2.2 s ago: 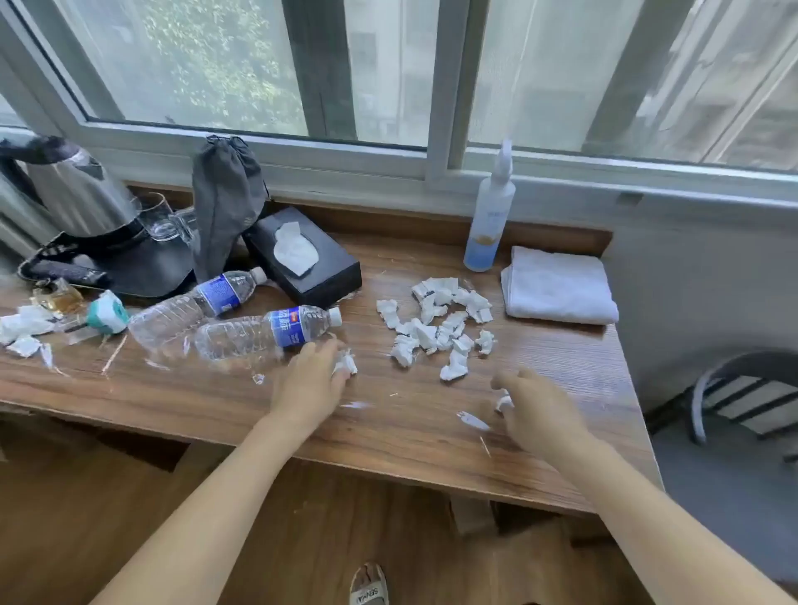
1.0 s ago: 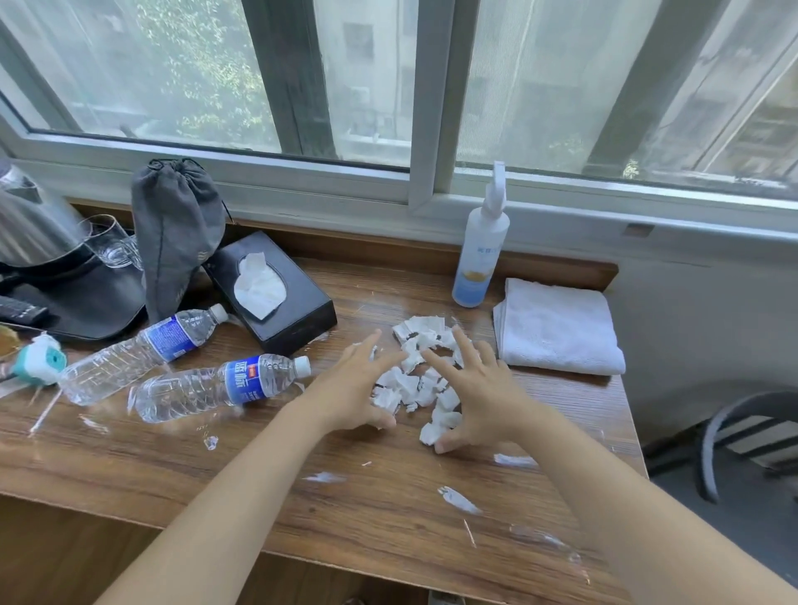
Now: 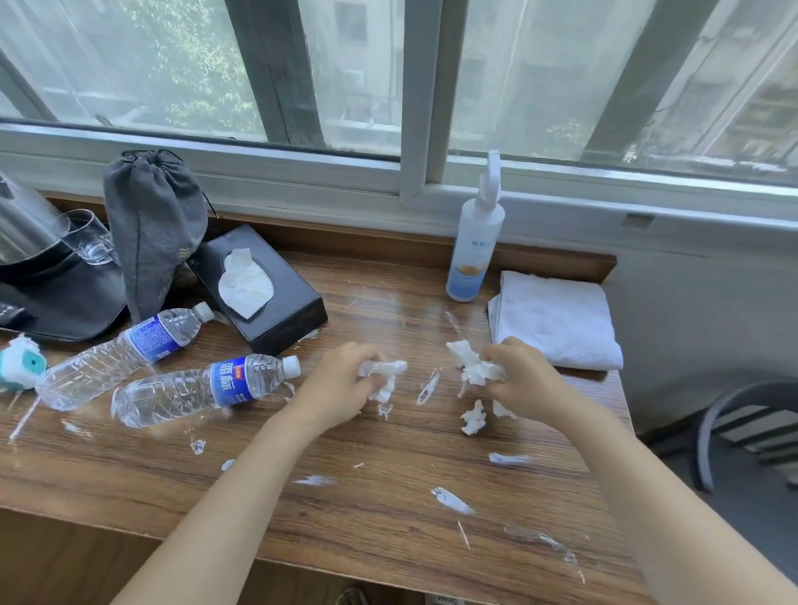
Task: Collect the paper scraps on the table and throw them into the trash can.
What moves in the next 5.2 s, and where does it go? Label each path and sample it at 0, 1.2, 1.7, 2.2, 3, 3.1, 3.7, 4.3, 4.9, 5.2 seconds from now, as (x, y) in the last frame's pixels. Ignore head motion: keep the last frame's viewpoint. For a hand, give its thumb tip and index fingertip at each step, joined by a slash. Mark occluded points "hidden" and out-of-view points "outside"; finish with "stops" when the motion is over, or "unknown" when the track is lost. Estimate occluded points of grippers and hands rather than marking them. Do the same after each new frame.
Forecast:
large bunch of white paper scraps: (471, 367) (444, 406) (451, 367) (561, 454) outside outside outside outside stops
left hand: (381, 374)/(383, 369) (417, 426)/(427, 417) (422, 364)/(430, 361) (543, 447)/(557, 450) outside outside outside outside outside outside
right hand: (473, 382)/(480, 369) (473, 412)/(469, 399) (481, 380)/(463, 366) (589, 477)/(576, 447) outside outside outside outside outside outside

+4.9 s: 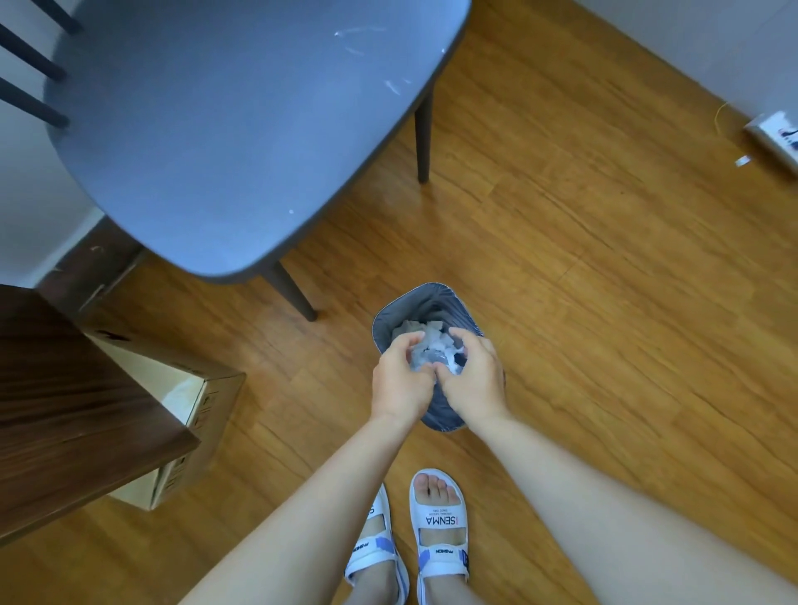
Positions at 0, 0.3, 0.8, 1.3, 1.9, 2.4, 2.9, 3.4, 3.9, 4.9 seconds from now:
left hand: (429, 361)/(419, 332) (426, 365)/(416, 337) (332, 408)/(317, 356) unknown
right hand: (437, 365)/(452, 330) (441, 363)/(445, 335) (415, 393)/(427, 324) unknown

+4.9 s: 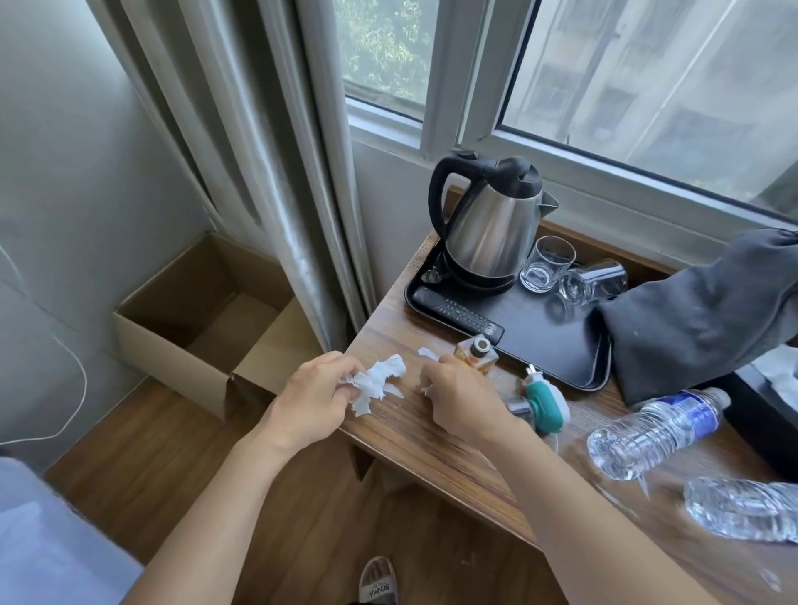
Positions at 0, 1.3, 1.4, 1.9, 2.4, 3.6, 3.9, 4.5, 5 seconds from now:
small bunch of white paper scraps: (375, 380) (375, 383) (381, 382) (534, 424) (790, 539) outside outside outside outside
left hand: (350, 387)/(361, 383) (362, 381)/(374, 377) (368, 380)/(380, 376) (528, 424)/(547, 419) outside outside outside outside outside
right hand: (442, 393)/(429, 391) (405, 379)/(386, 374) (413, 376)/(402, 377) (571, 442)/(548, 413) outside outside outside outside outside

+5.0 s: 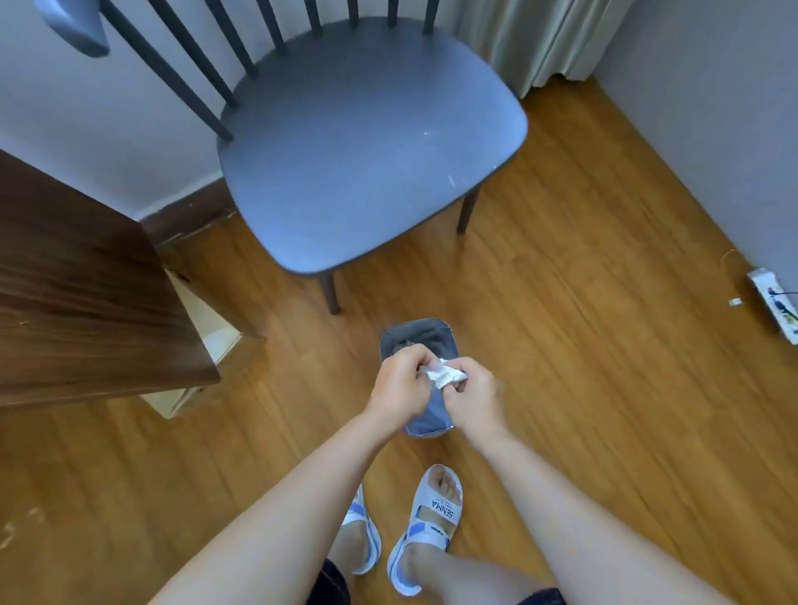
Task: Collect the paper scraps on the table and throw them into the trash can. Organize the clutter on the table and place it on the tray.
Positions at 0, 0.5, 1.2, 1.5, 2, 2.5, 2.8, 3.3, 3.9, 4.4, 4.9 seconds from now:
small bunch of white paper scraps: (444, 374) (418, 374) hidden hidden hidden hidden hidden hidden hidden hidden hidden
left hand: (417, 379)/(436, 374) (396, 383)/(407, 364) unknown
right hand: (450, 391)/(443, 371) (428, 394)/(430, 373) unknown

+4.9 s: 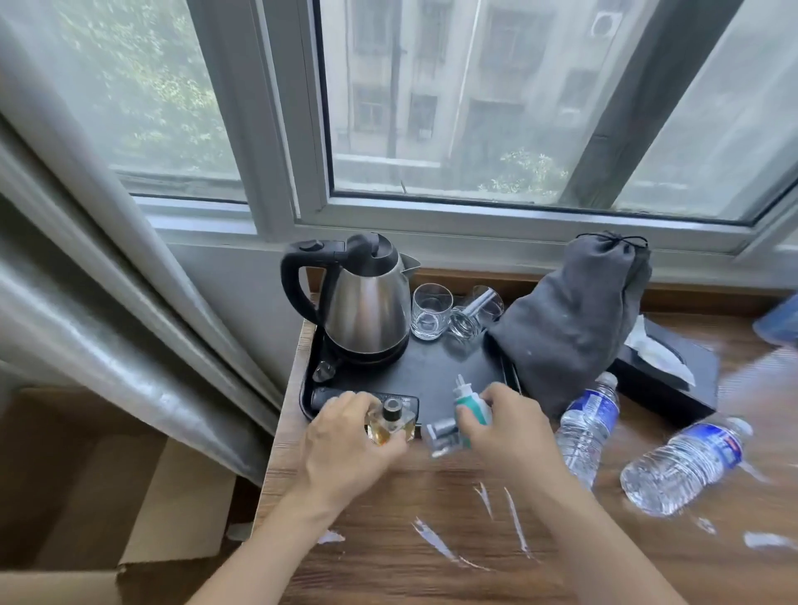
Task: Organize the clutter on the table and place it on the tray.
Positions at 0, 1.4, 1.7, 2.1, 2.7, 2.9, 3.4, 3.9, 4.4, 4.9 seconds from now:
small amber perfume bottle: (390, 422) (384, 373) (388, 371) (386, 373) stops
teal and white plug-in mosquito repeller: (468, 409) (443, 364) (443, 364) (443, 364) (443, 364) (443, 364) hidden hidden hidden hidden
clear water bottle with blue label: (586, 430) (586, 430) (572, 443) (573, 443) (629, 415) (614, 399) (494, 350) (457, 358) (458, 367) (448, 375)
clear water bottle with blue and red label: (686, 465) (686, 465) (686, 465) (686, 465) (686, 465) (686, 465) (684, 465) (693, 429) (516, 326) (497, 328)
left hand: (400, 434)/(382, 421) (385, 380)/(374, 358) (388, 385)/(382, 367) (435, 385)/(417, 353) (637, 481)/(626, 436) (630, 455)/(613, 414) (508, 400)/(493, 367) (477, 402)/(453, 373) (477, 409)/(444, 375) (457, 427)/(416, 363)
right hand: (463, 408)/(484, 420) (580, 401)/(619, 408) (569, 406)/(626, 414) (567, 411)/(621, 414) (607, 405)/(668, 372) (646, 392)/(684, 366) (666, 432)/(767, 465) (656, 428)/(722, 411) (492, 346)/(524, 296) (493, 370)/(505, 326)

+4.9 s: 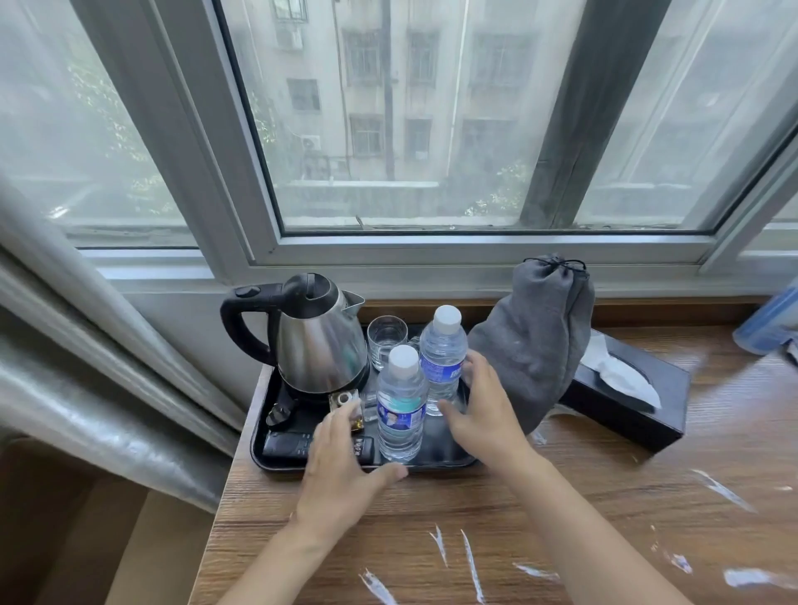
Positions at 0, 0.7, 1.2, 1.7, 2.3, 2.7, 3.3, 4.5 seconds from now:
small amber perfume bottle: (347, 408) (347, 408) (347, 408) (347, 408) (347, 408) (306, 428) (299, 420) outside
clear water bottle with blue label: (401, 405) (401, 405) (401, 405) (401, 405) (401, 405) (355, 431) (355, 425) outside
clear water bottle with blue and red label: (441, 361) (430, 368) (430, 368) (430, 368) (430, 368) (408, 377) (419, 364) outside
black rectangular tray: (368, 409) (365, 410) (351, 420) (348, 416) (337, 415) (317, 423) (306, 419) outside
steel electric kettle with black handle: (319, 338) (319, 338) (319, 338) (319, 338) (319, 338) (281, 345) (267, 325) outside
left hand: (403, 468)/(361, 401) (262, 394)/(261, 383) (257, 398)/(249, 389) (290, 402)/(254, 377) (301, 387)/(257, 335) (280, 396)/(232, 332) (269, 387)/(212, 315) outside/(746, 379)
right hand: (442, 404)/(451, 357) (463, 413)/(468, 394) (432, 421)/(448, 382) (400, 408)/(427, 395) (397, 409)/(425, 410) (376, 420)/(410, 418) (379, 416)/(417, 414) outside

